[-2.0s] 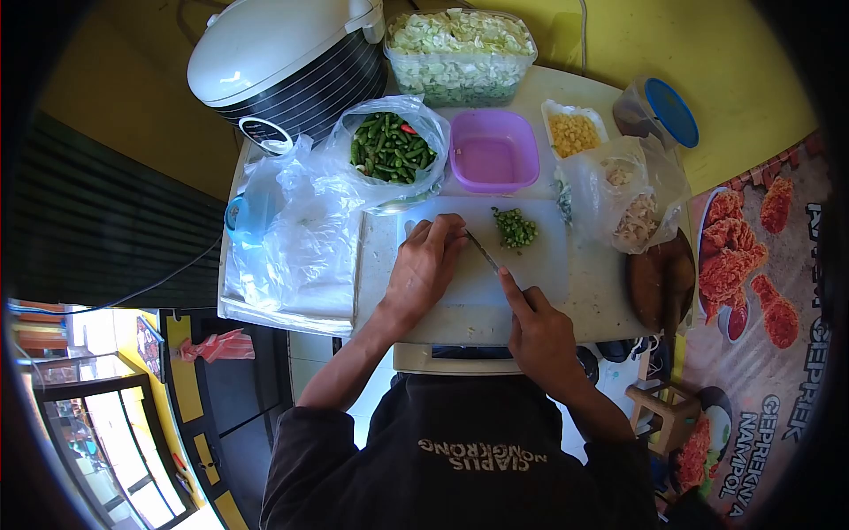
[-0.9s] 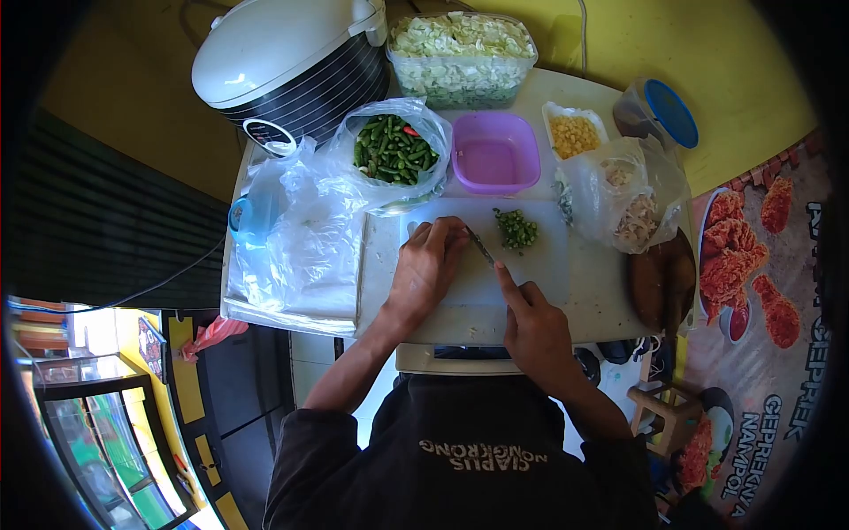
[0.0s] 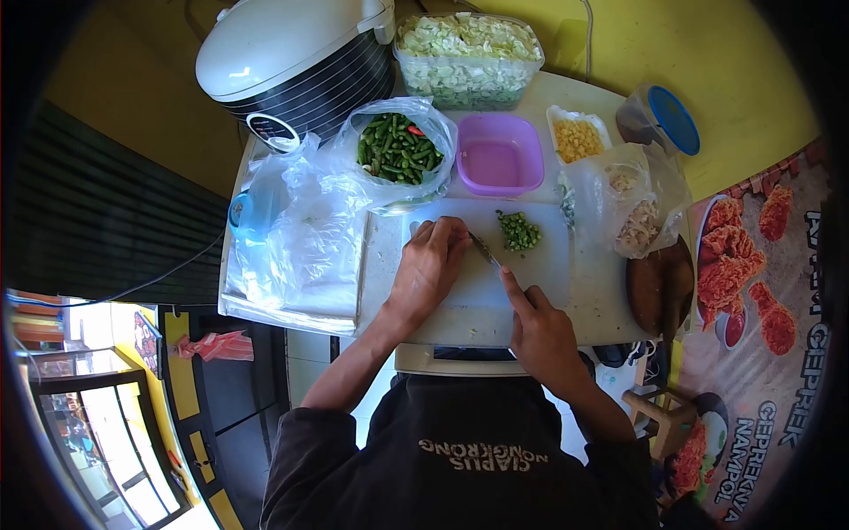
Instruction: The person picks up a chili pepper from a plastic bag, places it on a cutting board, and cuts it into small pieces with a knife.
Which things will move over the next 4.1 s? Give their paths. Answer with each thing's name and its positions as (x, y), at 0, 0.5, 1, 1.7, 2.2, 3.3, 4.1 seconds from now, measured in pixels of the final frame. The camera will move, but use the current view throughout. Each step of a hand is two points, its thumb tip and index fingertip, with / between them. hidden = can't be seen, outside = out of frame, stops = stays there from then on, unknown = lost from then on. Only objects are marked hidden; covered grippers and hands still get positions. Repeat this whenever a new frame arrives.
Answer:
small kitchen knife: (492, 260) (494, 252) (487, 256) (504, 252) (510, 277) (512, 267) (500, 265)
green chili pepper: (468, 240) (466, 234) (462, 234) (449, 237) hidden hidden hidden
left hand: (464, 244)/(457, 231) (458, 236)/(460, 221) (457, 235)/(455, 213) (449, 242)/(447, 224) (343, 161)/(344, 149) (377, 151)/(370, 143) (460, 253)/(467, 237)
right hand: (517, 319)/(507, 268) (510, 309)/(509, 258) (506, 309)/(499, 259) (515, 303)/(518, 255) (530, 310)/(524, 278) (527, 311)/(523, 270) (522, 315)/(512, 272)

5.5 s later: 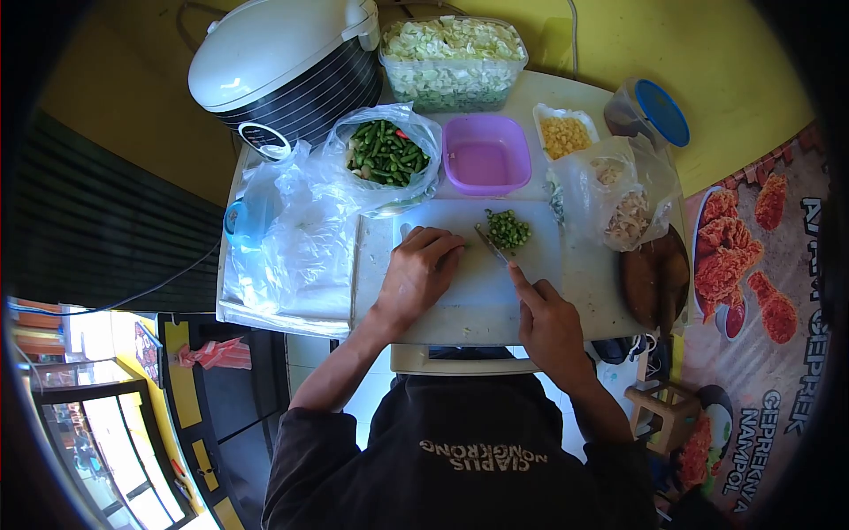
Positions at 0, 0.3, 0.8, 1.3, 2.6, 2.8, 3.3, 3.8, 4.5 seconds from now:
small kitchen knife: (499, 254) (492, 259) (489, 257) (479, 248) (485, 256) (481, 254) (494, 266) (488, 260) (485, 258)
right hand: (521, 304)/(512, 263) (517, 309)/(504, 268) (512, 308)/(498, 264) (505, 301)/(490, 256) (512, 307)/(495, 262) (510, 307)/(495, 261) (515, 309)/(505, 267) (514, 309)/(502, 266) (510, 312)/(496, 267)

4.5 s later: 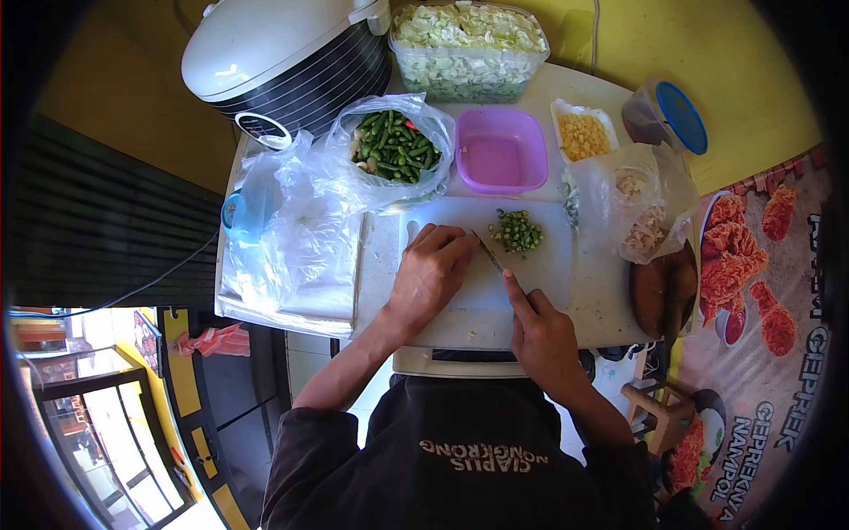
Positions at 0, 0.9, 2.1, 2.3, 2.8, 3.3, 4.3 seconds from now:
small kitchen knife: (495, 261) (499, 265) (503, 259) (496, 261) (483, 247) (490, 259) (483, 250)
left hand: (468, 253)/(474, 241) (466, 252)/(470, 240) (466, 251)/(468, 238) (464, 250)/(467, 238) (464, 249)/(467, 237) (465, 249)/(468, 227) (463, 248)/(461, 209)
right hand: (518, 317)/(506, 272) (521, 316)/(513, 274) (522, 308)/(515, 266) (518, 312)/(509, 271) (504, 297)/(494, 252) (512, 312)/(502, 267) (504, 301)/(494, 257)

